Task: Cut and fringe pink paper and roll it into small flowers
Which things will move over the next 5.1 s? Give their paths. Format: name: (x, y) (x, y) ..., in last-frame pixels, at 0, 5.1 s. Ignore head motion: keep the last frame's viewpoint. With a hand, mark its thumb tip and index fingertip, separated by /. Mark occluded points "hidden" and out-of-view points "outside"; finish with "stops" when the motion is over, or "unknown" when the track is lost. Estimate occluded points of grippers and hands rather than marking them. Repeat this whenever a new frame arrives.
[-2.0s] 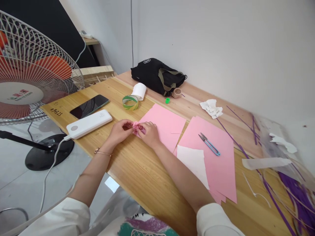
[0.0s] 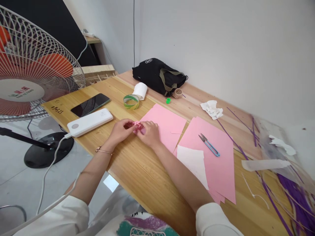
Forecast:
left hand: (138, 127)/(136, 125) (131, 126)/(133, 123)
right hand: (137, 130)/(138, 126) (225, 191)/(212, 228)

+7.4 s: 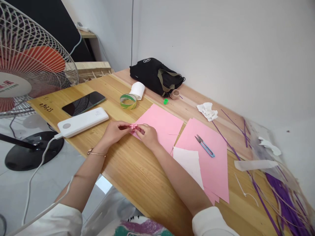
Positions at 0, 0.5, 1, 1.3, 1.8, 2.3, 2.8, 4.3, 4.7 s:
right hand: (135, 130)/(133, 129) (135, 131)/(133, 129) (136, 131)/(133, 126) (135, 131)/(133, 128) (135, 131)/(133, 130) (133, 131)/(134, 126) (135, 131)/(133, 128) (137, 132)/(134, 127) (146, 126)/(143, 120)

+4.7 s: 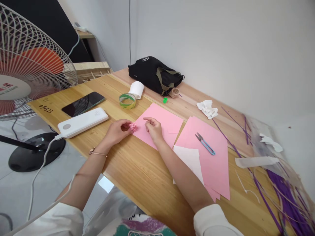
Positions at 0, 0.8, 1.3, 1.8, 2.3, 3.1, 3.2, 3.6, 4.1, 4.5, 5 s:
right hand: (146, 125)/(142, 120) (146, 124)/(143, 120) (143, 126)/(139, 123) (136, 130)/(134, 126) (136, 130)/(134, 127) (136, 130)/(133, 126) (136, 130)/(133, 126) (136, 131)/(134, 125) (136, 131)/(133, 128) (137, 131)/(133, 128) (133, 131)/(133, 128)

